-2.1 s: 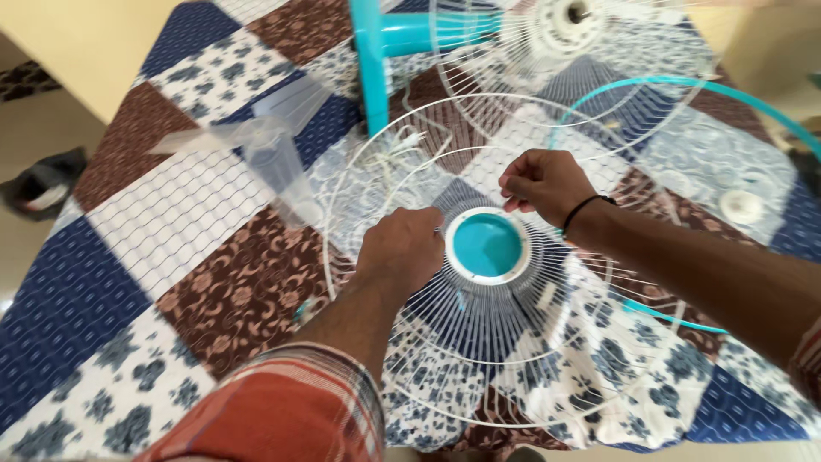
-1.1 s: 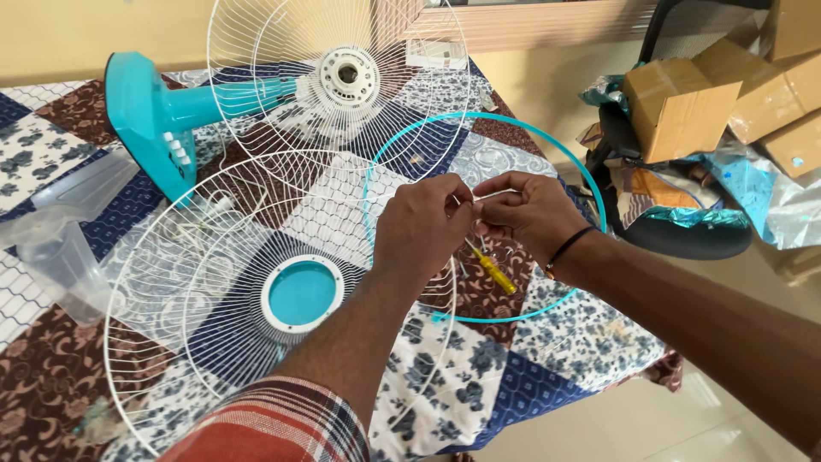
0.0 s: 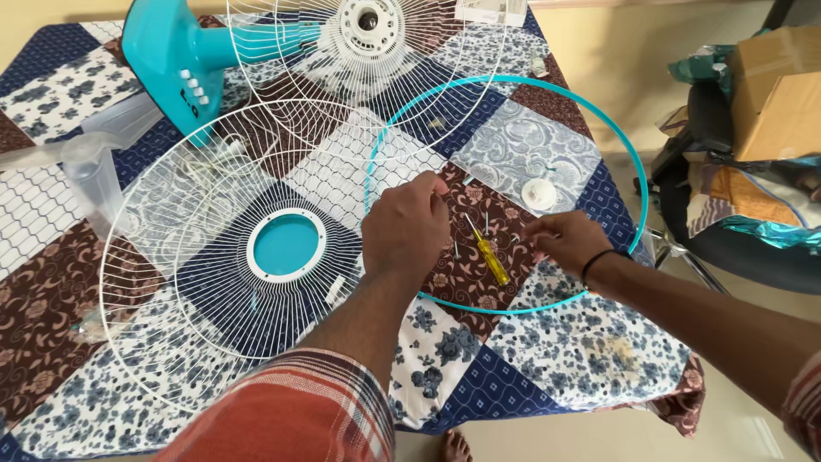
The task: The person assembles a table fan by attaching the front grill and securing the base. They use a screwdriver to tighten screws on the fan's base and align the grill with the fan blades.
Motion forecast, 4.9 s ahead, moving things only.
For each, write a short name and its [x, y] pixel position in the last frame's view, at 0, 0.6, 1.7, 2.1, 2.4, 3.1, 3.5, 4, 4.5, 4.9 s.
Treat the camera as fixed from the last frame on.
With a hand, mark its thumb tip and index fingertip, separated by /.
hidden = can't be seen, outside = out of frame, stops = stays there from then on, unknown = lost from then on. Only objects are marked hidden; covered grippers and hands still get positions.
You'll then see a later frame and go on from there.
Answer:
white wire front grill: [282, 249] [282, 249] [286, 255] [276, 202] [317, 132] [390, 81] [399, 91] [346, 76] [168, 65] [121, 49]
round teal center cap: [285, 244] [285, 244] [285, 244] [285, 244] [285, 244] [284, 243] [308, 241] [170, 220] outside outside
left hand: [440, 197]/[442, 193] [436, 191]/[435, 188] [246, 262]/[229, 233] [183, 204]/[163, 170] [101, 212]/[51, 186] [300, 268]/[288, 248] [295, 265]/[291, 250] [148, 241]/[147, 223] outside outside
right hand: [538, 242]/[527, 237] [575, 215]/[565, 208] [422, 232]/[422, 248] [442, 187]/[431, 206] [481, 164]/[462, 175] [546, 148]/[528, 161] [555, 156]/[536, 169] [482, 143]/[469, 157] [306, 105]/[316, 115] [206, 51]/[242, 69]

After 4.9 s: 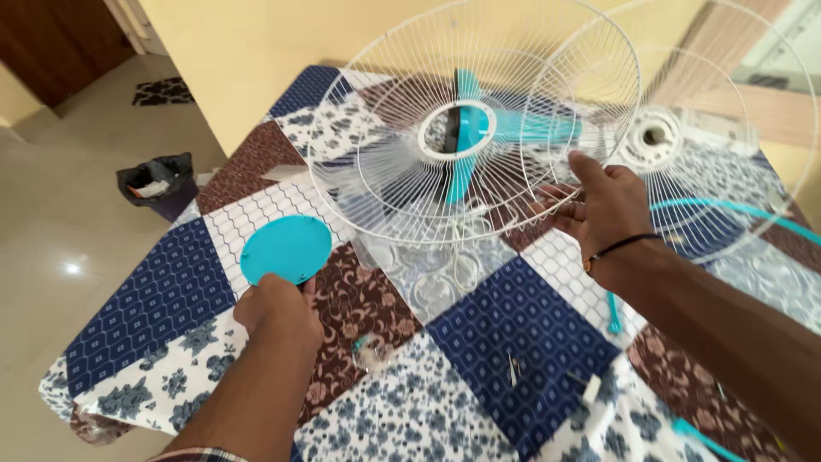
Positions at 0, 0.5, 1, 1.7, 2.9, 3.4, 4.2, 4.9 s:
white wire front grill: [459, 128] [409, 106] [353, 117] [317, 141] [320, 159] stops
round teal center cap: [286, 250] [355, 170] [314, 178] [280, 174] [328, 164] [338, 176] [302, 163] [302, 163]
left hand: [273, 277]/[276, 275] [322, 194]/[319, 207] [281, 188]/[295, 191] [248, 176]/[256, 181] [302, 170]/[302, 167] [318, 190]/[310, 186] [355, 160]/[360, 152] [514, 188]/[515, 164]
right hand: [575, 155]/[579, 168] [503, 122]/[515, 130] [430, 112]/[445, 133] [413, 178]/[425, 174] [406, 146]/[410, 143] [395, 134]/[401, 133] [481, 177]/[486, 169] [667, 204]/[670, 190]

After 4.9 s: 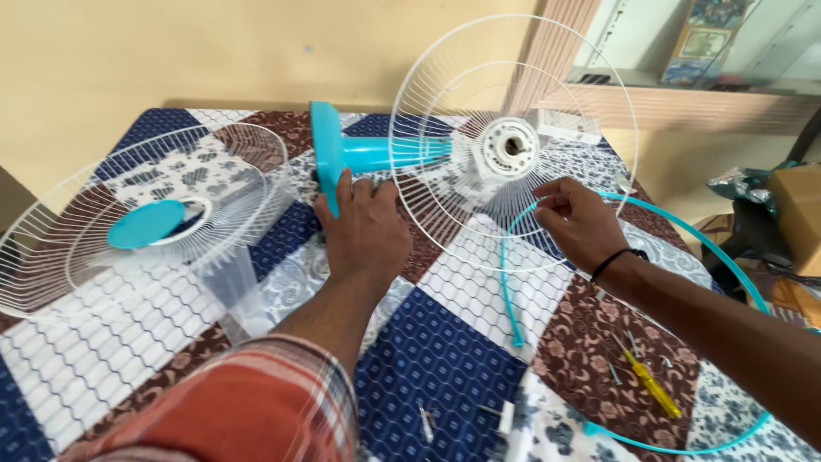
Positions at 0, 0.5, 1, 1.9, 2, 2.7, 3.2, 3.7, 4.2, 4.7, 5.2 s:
teal table fan body with rear grill: [413, 151] [413, 151] [413, 151] [428, 157] [427, 160] [434, 177] [437, 177] [424, 206] [415, 205] [417, 217] [422, 224]
left hand: [394, 219]/[391, 192] [467, 199]/[457, 156] [479, 224]/[464, 191] [478, 251]/[467, 229] [475, 261]/[464, 237] [443, 279]/[411, 245] [438, 254]/[427, 243] [478, 276]/[460, 281] [446, 234]/[407, 196] [521, 234]/[503, 192] [555, 240]/[533, 209]
right hand: [538, 211]/[539, 197] [585, 211]/[601, 175] [606, 228]/[611, 225] [601, 239]/[595, 250] [602, 249]/[595, 257] [642, 257]/[634, 270] [644, 271]/[632, 282] [658, 259]/[647, 268] [647, 252]/[649, 249] [630, 280]/[639, 241] [634, 282]/[648, 252]

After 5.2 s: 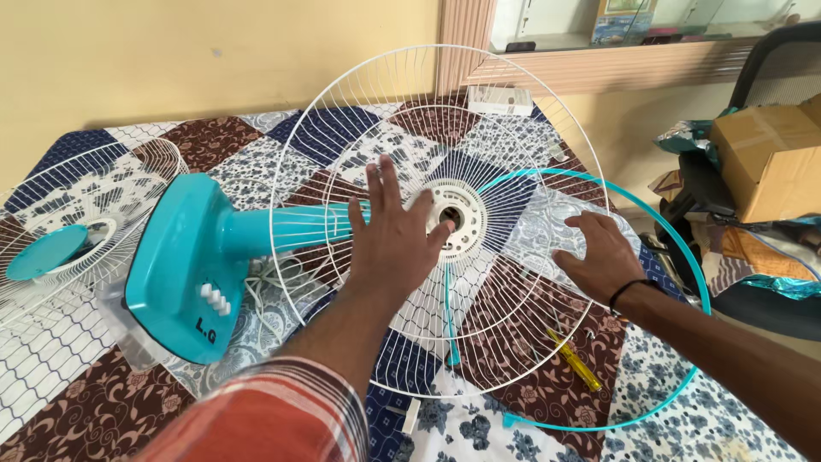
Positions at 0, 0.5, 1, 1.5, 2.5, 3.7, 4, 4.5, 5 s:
teal table fan body with rear grill: [321, 225] [319, 221] [315, 226] [315, 226] [313, 232] [293, 233] [298, 231] [299, 236] [312, 235]
left hand: [448, 226]/[428, 195] [452, 226]/[449, 197] [448, 216]/[447, 207] [435, 241]/[443, 216] [448, 241]/[445, 230] [198, 288]/[186, 301] [195, 278]/[180, 295] [185, 273]/[119, 231] [283, 279]/[241, 249]
right hand: [555, 256]/[570, 223] [549, 248]/[565, 219] [544, 262]/[560, 235] [544, 251]/[589, 207] [542, 229]/[555, 193] [373, 295]/[407, 229] [414, 249]/[469, 195] [527, 261]/[565, 217] [563, 258]/[606, 225]

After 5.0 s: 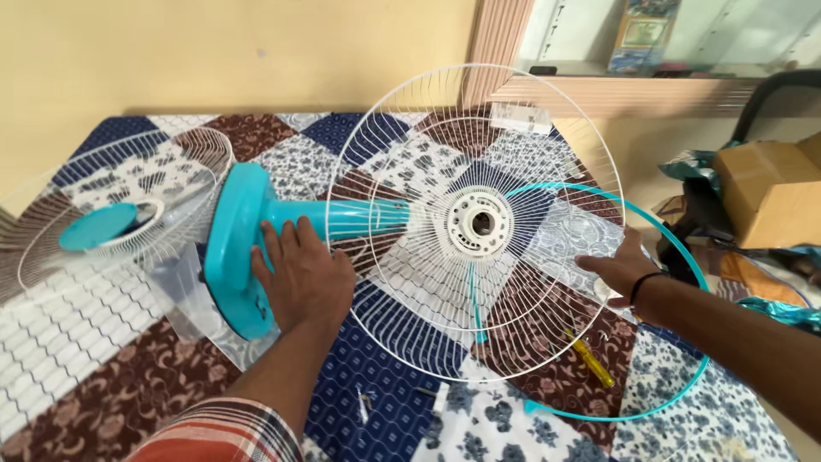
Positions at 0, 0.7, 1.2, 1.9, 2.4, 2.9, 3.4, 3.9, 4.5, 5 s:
teal table fan body with rear grill: [359, 217] [375, 201] [393, 208] [412, 228] [401, 230] [376, 227] [375, 232] [375, 229] [419, 206] [427, 212]
left hand: [336, 252]/[301, 222] [272, 245]/[239, 254] [340, 238]/[288, 246] [351, 219]/[285, 225] [296, 193]/[295, 189] [271, 178]/[284, 185] [269, 169]/[283, 183] [286, 180]/[298, 194] [366, 162]/[371, 183] [350, 205]/[360, 239]
right hand: [582, 261]/[622, 236] [612, 217]/[588, 246] [595, 205]/[588, 211] [603, 152]/[598, 169] [546, 213]/[527, 238] [570, 209]/[557, 240] [387, 280]/[402, 266] [377, 307]/[401, 271] [469, 244]/[482, 203] [469, 252]/[470, 203]

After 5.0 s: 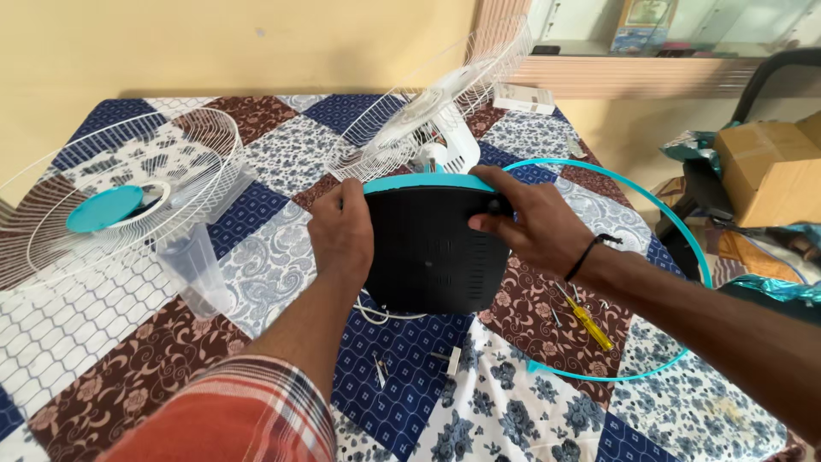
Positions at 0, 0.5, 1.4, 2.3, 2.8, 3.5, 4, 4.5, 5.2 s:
teal table fan body with rear grill: [430, 186] [433, 178] [459, 187] [457, 175] [445, 178] [426, 182] [426, 173] [443, 183] [440, 187]
yellow-handled screwdriver: [585, 318] [585, 318] [585, 318] [589, 291] [580, 224] [545, 234] [532, 232] [551, 243] [543, 237]
left hand: [353, 183]/[364, 217] [423, 185]/[394, 193] [487, 212]/[466, 163] [513, 219]/[505, 161] [506, 212]/[490, 170] [487, 206]/[491, 162] [489, 201]/[490, 164] [510, 204]/[510, 170] [510, 200]/[513, 175]
right hand: [472, 222]/[471, 175] [491, 203]/[486, 161] [599, 281]/[590, 269] [589, 304]/[589, 284] [586, 231]/[570, 222] [545, 247]/[532, 224] [537, 239]/[525, 226] [552, 252]/[537, 237] [553, 243]/[527, 247]

